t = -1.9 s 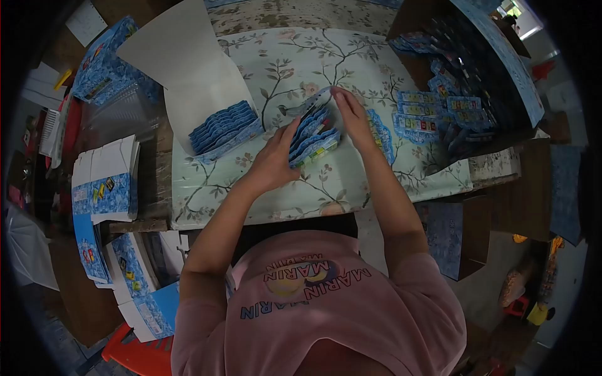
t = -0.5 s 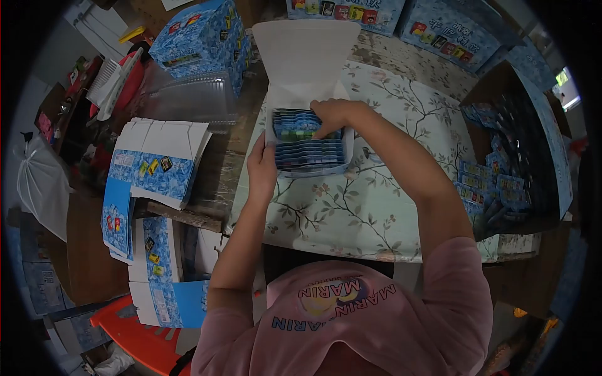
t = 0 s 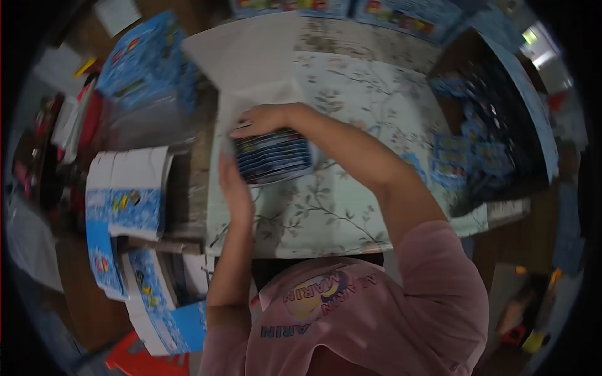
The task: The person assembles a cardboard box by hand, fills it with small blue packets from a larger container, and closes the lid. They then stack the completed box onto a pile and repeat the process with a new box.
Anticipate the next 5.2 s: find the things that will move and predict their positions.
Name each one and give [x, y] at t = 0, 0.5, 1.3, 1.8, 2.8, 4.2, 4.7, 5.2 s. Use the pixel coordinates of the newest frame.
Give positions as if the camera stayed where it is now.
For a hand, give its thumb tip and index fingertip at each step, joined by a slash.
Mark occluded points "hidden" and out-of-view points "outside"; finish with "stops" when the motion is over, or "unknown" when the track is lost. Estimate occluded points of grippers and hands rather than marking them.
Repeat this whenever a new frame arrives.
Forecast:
stack of blue packets: [451, 158] [454, 159] [379, 170] [368, 168] [360, 151] [350, 197] [369, 221] [383, 214]
small blue packet: [414, 167] [414, 167] [414, 167] [414, 167] [414, 167] [414, 167] [382, 199] [397, 204]
left hand: [222, 167]/[219, 154] [342, 197]/[348, 177] [354, 197]/[356, 174] [369, 203]/[362, 172] [344, 229]/[340, 199] [343, 223]/[341, 214] [357, 226]/[354, 217] [384, 212]/[380, 198]
right hand: [231, 137]/[242, 126] [473, 163]/[486, 156] [369, 157]/[371, 136] [376, 185]/[389, 170] [369, 151]/[374, 149] [361, 182]/[368, 170] [383, 198]/[389, 190] [482, 204]/[495, 206]

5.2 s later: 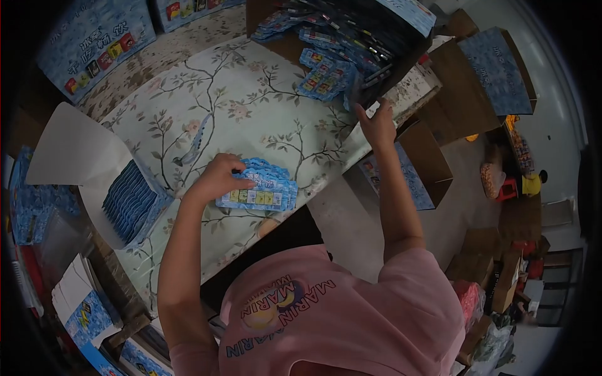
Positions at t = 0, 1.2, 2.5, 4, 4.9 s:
blue and white cardboard box: [120, 196] [120, 196] [167, 195] [183, 191] [183, 194]
stack of blue packets: [122, 195] [122, 195] [173, 198] [192, 190] [193, 189]
stack of blue packets: [259, 188] [233, 198] [150, 168] [174, 160] [174, 159]
left hand: [251, 188]/[241, 178] [182, 216]/[154, 208] [142, 220]/[119, 197] [184, 207]/[167, 193] [175, 205]/[157, 196]
right hand: [363, 108]/[381, 100] [258, 206]/[241, 176] [204, 156]/[222, 159] [208, 180]/[217, 152] [206, 154]/[208, 121]

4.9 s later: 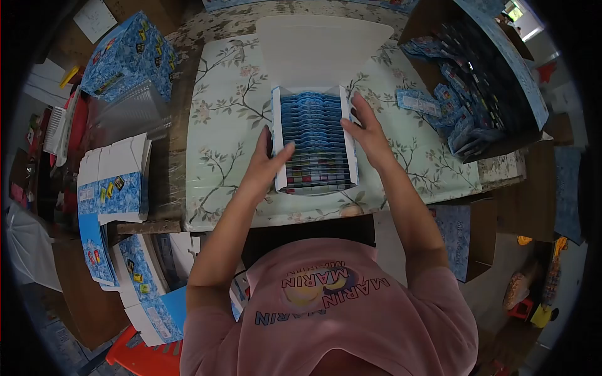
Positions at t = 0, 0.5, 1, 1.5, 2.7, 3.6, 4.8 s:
blue and white cardboard box: [313, 138] [316, 143] [313, 140] [314, 141] [91, 49] [100, 48] [100, 48]
blue and white cardboard box: [111, 191] [111, 191] [111, 191] [111, 191] [111, 191] [48, 162] [291, 122]
left hand: [294, 144]/[271, 127] [270, 109]/[281, 100] [300, 193]/[305, 160] [295, 198]/[303, 173] [63, 75]/[74, 71] [32, 188]/[28, 187] [297, 130]/[291, 110]
right hand: [342, 120]/[354, 95] [353, 109]/[341, 101] [337, 191]/[331, 159] [338, 195]/[328, 179] [92, 41]/[108, 29] [323, 139]/[322, 122] [363, 142]/[369, 150]

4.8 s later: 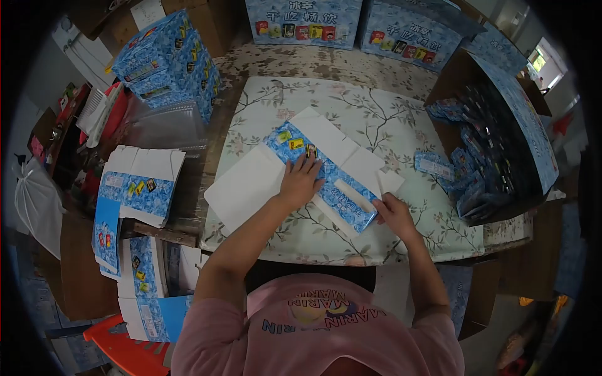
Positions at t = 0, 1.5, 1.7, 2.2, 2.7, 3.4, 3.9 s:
blue and white cardboard box: [315, 171] [306, 162] [308, 163] [313, 159] [316, 171] [304, 199] [306, 198]
left hand: [319, 179]/[317, 161] [269, 176]/[259, 157] [267, 180]/[258, 146] [268, 166]/[252, 152] [273, 171]/[278, 166] [271, 180]/[259, 169] [259, 173]/[273, 178]
right hand: [377, 200]/[380, 208] [346, 158]/[351, 130] [328, 180]/[328, 167] [301, 131]/[294, 125] [308, 136]/[299, 136] [305, 164]/[301, 143] [304, 185]/[300, 154]

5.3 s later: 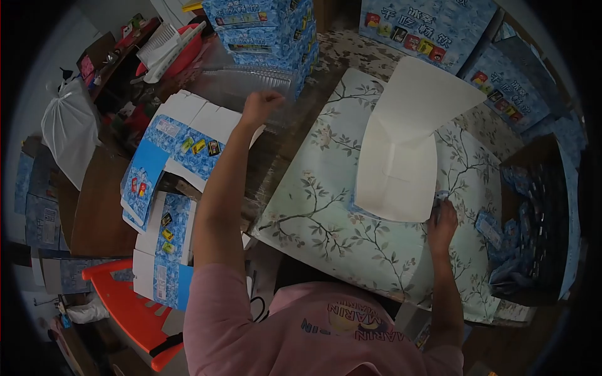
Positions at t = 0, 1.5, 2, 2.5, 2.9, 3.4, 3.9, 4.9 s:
blue and white cardboard box: [398, 164] [398, 164] [398, 164] [386, 153] [377, 153] [360, 150] stops
clear plastic tray: [246, 89] [244, 88] [309, 107] [384, 167] hidden hidden hidden [360, 162]
stack of blue packets: hidden hidden hidden hidden [516, 276] [516, 279] [513, 270] [465, 233]
left hand: [281, 100]/[280, 98] [254, 94]/[251, 95] [346, 189]/[346, 189] [386, 208]/[390, 196] [396, 182]/[401, 157] [404, 267]/[412, 264] [406, 266]/[411, 264] [416, 245]/[420, 215]

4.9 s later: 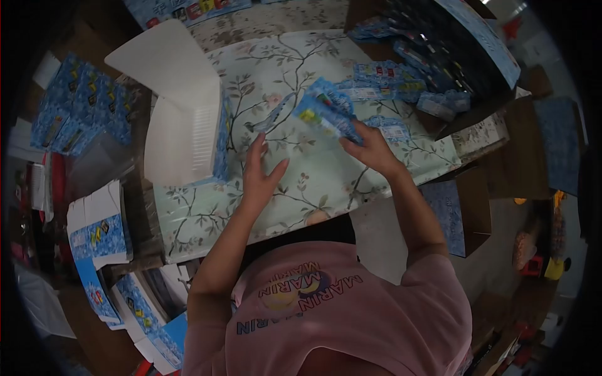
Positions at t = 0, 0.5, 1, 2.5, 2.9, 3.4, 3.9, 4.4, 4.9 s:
stack of blue packets: [327, 111] [297, 154] [298, 161] [304, 158] [286, 167] [263, 150] [278, 151] [302, 156] [311, 145]
left hand: [285, 163]/[263, 136] [295, 164]/[269, 118] [292, 168]/[285, 150] [292, 175]/[282, 150] [279, 185]/[267, 169] [268, 172]/[245, 160] [275, 176]/[261, 151] [284, 170]/[280, 140] [293, 161]/[292, 123]
right hand: [343, 141]/[341, 129] [320, 175]/[313, 164] [320, 110]/[318, 103] [342, 100]/[357, 85] [302, 129]/[301, 111] [292, 154]/[299, 149] [313, 108]/[328, 95] [340, 137]/[337, 133] [327, 107]/[329, 110]

